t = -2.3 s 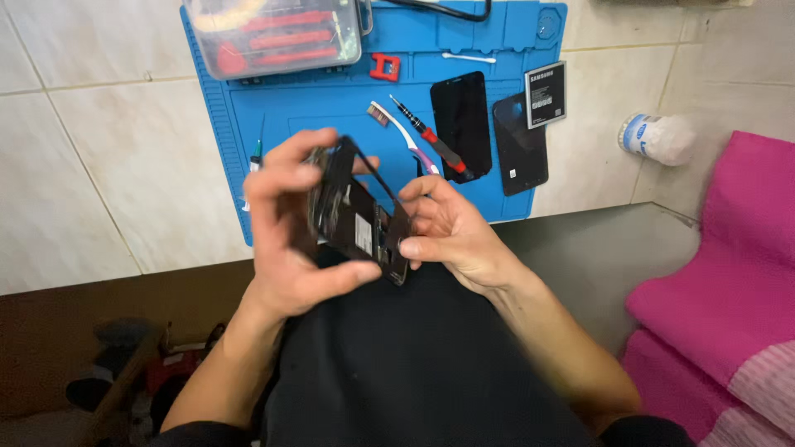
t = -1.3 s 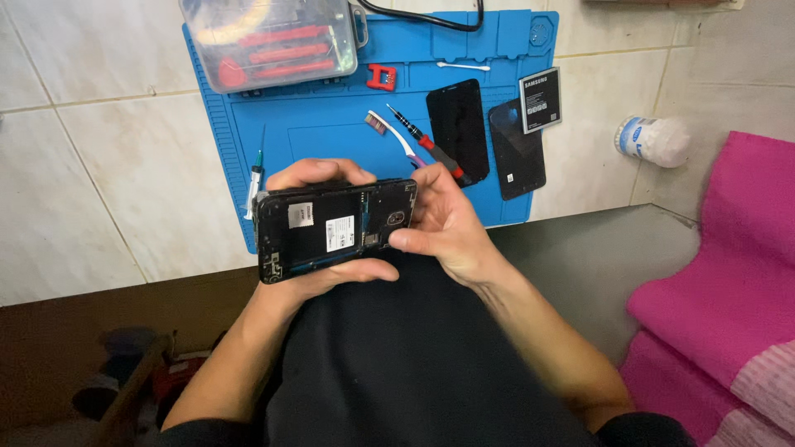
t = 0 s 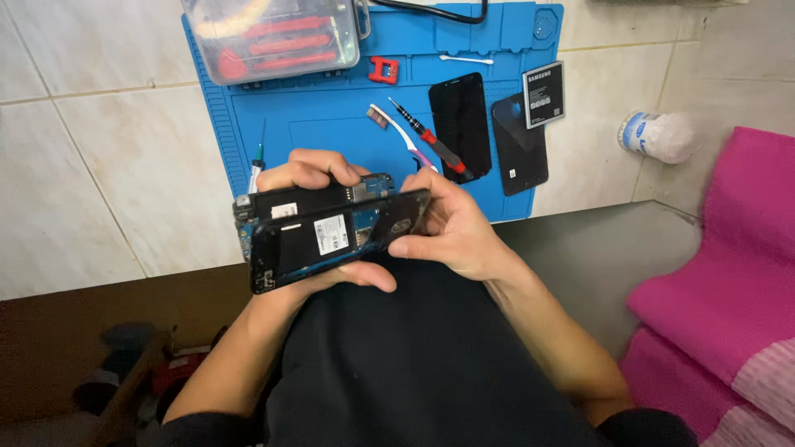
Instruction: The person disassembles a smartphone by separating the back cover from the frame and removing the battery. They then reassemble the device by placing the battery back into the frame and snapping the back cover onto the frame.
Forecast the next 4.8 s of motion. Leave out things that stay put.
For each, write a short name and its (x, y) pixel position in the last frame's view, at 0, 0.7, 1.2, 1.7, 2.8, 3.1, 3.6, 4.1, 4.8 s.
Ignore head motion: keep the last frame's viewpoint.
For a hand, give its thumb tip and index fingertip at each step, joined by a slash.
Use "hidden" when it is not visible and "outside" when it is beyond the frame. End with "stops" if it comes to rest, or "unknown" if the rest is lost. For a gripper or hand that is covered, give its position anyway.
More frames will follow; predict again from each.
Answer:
phone body with blue circuit board and grey metal face: (316, 223) (309, 196) (323, 199) (334, 206) (329, 182) (323, 185) (313, 189) (301, 190) (282, 192)
black plastic phone frame: (339, 241) (389, 142) (377, 162) (362, 209) (434, 161) (441, 152) (439, 155) (400, 166) (429, 167)
left hand: (382, 287)/(317, 180) (346, 230)/(317, 150) (385, 205)/(343, 149) (400, 217)/(359, 160) (364, 177)/(355, 152) (341, 172)/(356, 157) (268, 177)/(355, 157) (238, 177)/(334, 147) (200, 197)/(318, 132)
right hand: (391, 248)/(406, 207) (441, 206)/(425, 137) (433, 217)/(399, 161) (423, 232)/(395, 182) (483, 221)/(387, 175) (522, 188)/(382, 198) (518, 179)/(386, 194) (445, 216)/(395, 153) (496, 203)/(378, 185)

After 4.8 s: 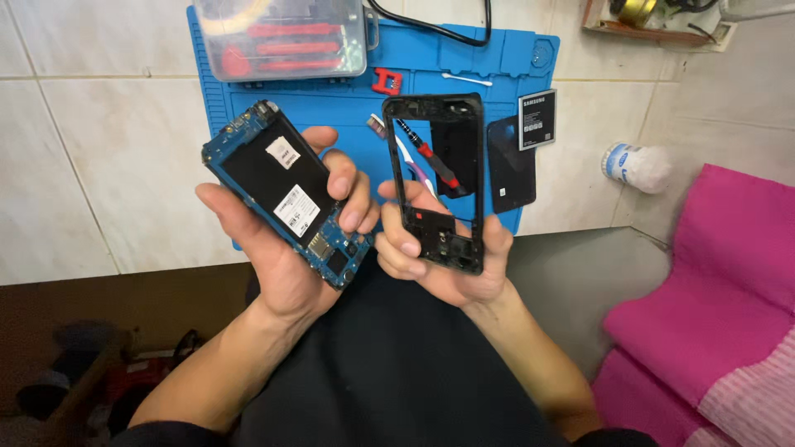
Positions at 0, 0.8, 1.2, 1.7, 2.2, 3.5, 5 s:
phone body with blue circuit board and grey metal face: (288, 195) (335, 180) (336, 176) (347, 180) (349, 186) (341, 200) (369, 206)
black plastic phone frame: (435, 181) (372, 179) (369, 177) (375, 181) (361, 186) (344, 200) (369, 205)
left hand: (203, 194)/(329, 139) (358, 209)/(342, 148) (360, 217)/(337, 128) (355, 228)/(332, 112) (311, 243)/(352, 116) (271, 188)/(306, 142) (327, 220)/(344, 180)
right hand: (498, 221)/(382, 195) (386, 273)/(384, 160) (377, 274)/(381, 159) (371, 275)/(385, 154) (355, 269)/(382, 150) (352, 257)/(423, 160) (441, 240)/(437, 210)

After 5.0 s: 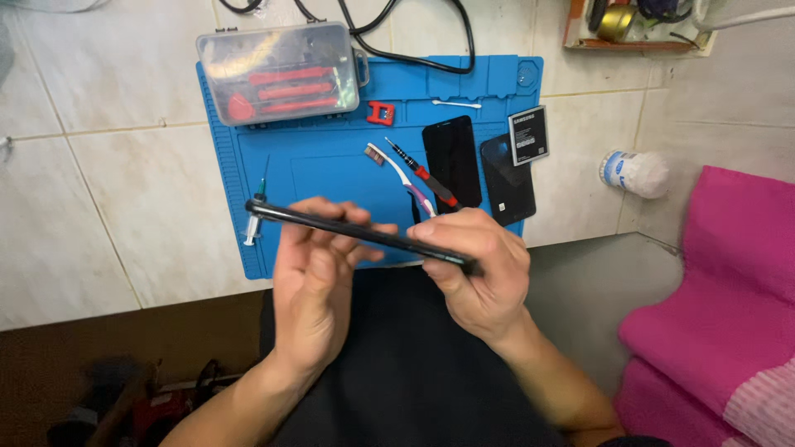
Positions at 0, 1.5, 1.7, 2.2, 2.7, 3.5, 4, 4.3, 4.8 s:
phone body with blue circuit board and grey metal face: (361, 235) (392, 237) (388, 239) (375, 252) (400, 254) (396, 247) (404, 259) (409, 272) (420, 287)
black plastic phone frame: (361, 233) (392, 234) (388, 235) (375, 251) (400, 252) (396, 247) (404, 261) (409, 274) (421, 290)
left hand: (322, 251)/(339, 212) (329, 237)/(325, 204) (319, 235)/(326, 219) (300, 239)/(315, 211) (321, 257)/(327, 237) (316, 238)/(327, 215) (317, 240)/(334, 234) (316, 244)/(336, 243) (346, 319)/(336, 290)
right hand: (430, 263)/(425, 234) (459, 228)/(465, 182) (458, 237)/(449, 187) (419, 297)/(443, 199) (439, 280)/(466, 196) (444, 282)/(458, 186) (430, 298)/(457, 237) (440, 297)/(471, 252) (474, 309)/(478, 257)

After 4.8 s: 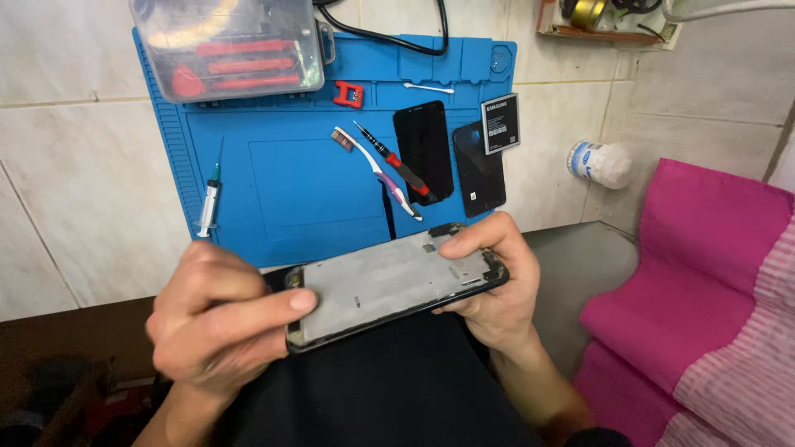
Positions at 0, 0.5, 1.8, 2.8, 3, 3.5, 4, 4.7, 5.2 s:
phone body with blue circuit board and grey metal face: (390, 286) (380, 315) (370, 285) (357, 238) (351, 239) (361, 265) (358, 273) (358, 268) (368, 271)
black plastic phone frame: (391, 289) (382, 319) (373, 291) (353, 234) (350, 235) (360, 263) (357, 272) (358, 267) (368, 270)
left hand: (310, 322)/(299, 291) (304, 341)/(299, 354) (288, 331)/(288, 306) (306, 313)/(314, 257) (321, 267)/(312, 257) (326, 282)/(326, 275) (346, 289)/(341, 277) (338, 277)/(335, 272) (341, 279)/(345, 268)
right hand: (447, 309)/(451, 253) (446, 325)/(438, 263) (442, 285)/(416, 257) (333, 275)/(356, 203) (334, 269)/(366, 210) (370, 276)/(364, 257) (369, 290)/(363, 265) (381, 271)/(361, 258) (398, 267)/(372, 258)

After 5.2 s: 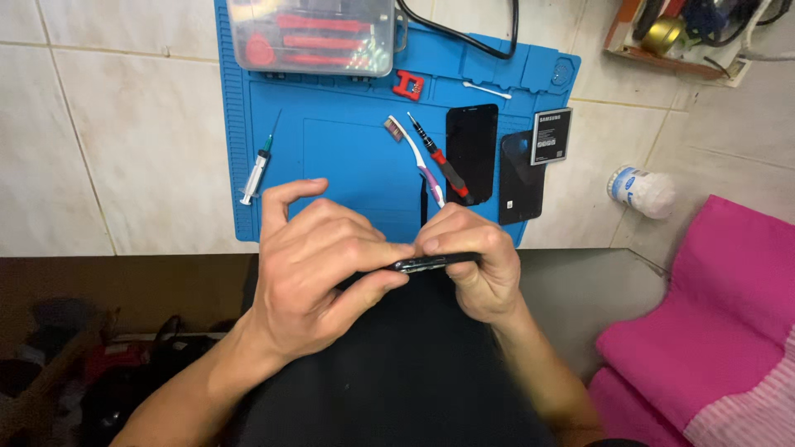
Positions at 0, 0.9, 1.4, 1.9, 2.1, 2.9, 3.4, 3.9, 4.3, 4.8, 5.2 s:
phone body with blue circuit board and grey metal face: (430, 263) (446, 257) (453, 296) (453, 302) (439, 291) (374, 266) (381, 261) (389, 261) (390, 259) (376, 228) (364, 237)
black plastic phone frame: (430, 262) (446, 252) (453, 294) (453, 298) (439, 287) (376, 263) (384, 259) (391, 259) (392, 256) (379, 229) (365, 237)
left hand: (407, 266)/(409, 256) (391, 273)/(385, 256) (425, 306)/(413, 284) (426, 317)/(422, 290) (406, 305)/(413, 275) (382, 245)/(361, 217) (402, 250)/(372, 232) (393, 250)/(388, 222) (396, 245)/(389, 223) (389, 223)/(384, 175) (382, 222)/(374, 178)
right hand: (458, 264)/(430, 251) (539, 242)/(504, 227) (495, 308)/(488, 291) (525, 299)/(503, 290) (506, 291)/(486, 283) (409, 285)/(410, 270) (401, 273)/(420, 264) (386, 277)/(415, 272) (405, 271)/(415, 270) (407, 237)/(409, 240) (400, 233)/(401, 236)

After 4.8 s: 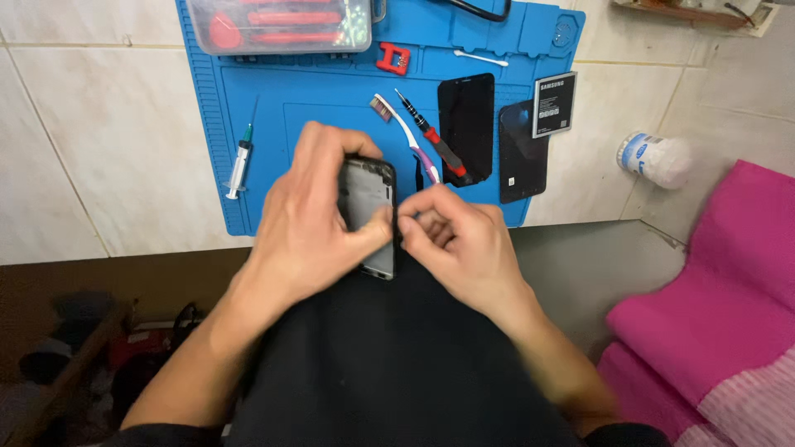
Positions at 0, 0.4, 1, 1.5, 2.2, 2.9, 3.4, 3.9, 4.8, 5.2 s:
phone body with blue circuit board and grey metal face: (368, 219) (356, 227) (360, 229) (361, 233) (372, 253) (377, 296) (388, 297) (379, 298) (388, 295) (377, 289)
black plastic phone frame: (370, 219) (357, 227) (361, 229) (362, 233) (372, 251) (377, 296) (388, 297) (379, 297) (388, 295) (377, 281)
left hand: (381, 211)/(372, 161) (373, 211)/(362, 163) (375, 217)/(368, 168) (379, 222)/(363, 179) (362, 251)/(318, 219) (367, 312)/(358, 293) (361, 315)/(368, 296) (361, 301)/(367, 282) (360, 308)/(365, 295) (286, 288)/(315, 263)
right hand: (403, 225)/(405, 227) (396, 219)/(397, 223) (399, 221)/(403, 222) (398, 230)/(408, 234) (377, 255)/(393, 253) (392, 308)/(393, 286) (390, 295)/(406, 290) (377, 297)/(393, 291) (388, 313)/(391, 293) (423, 301)/(444, 278)

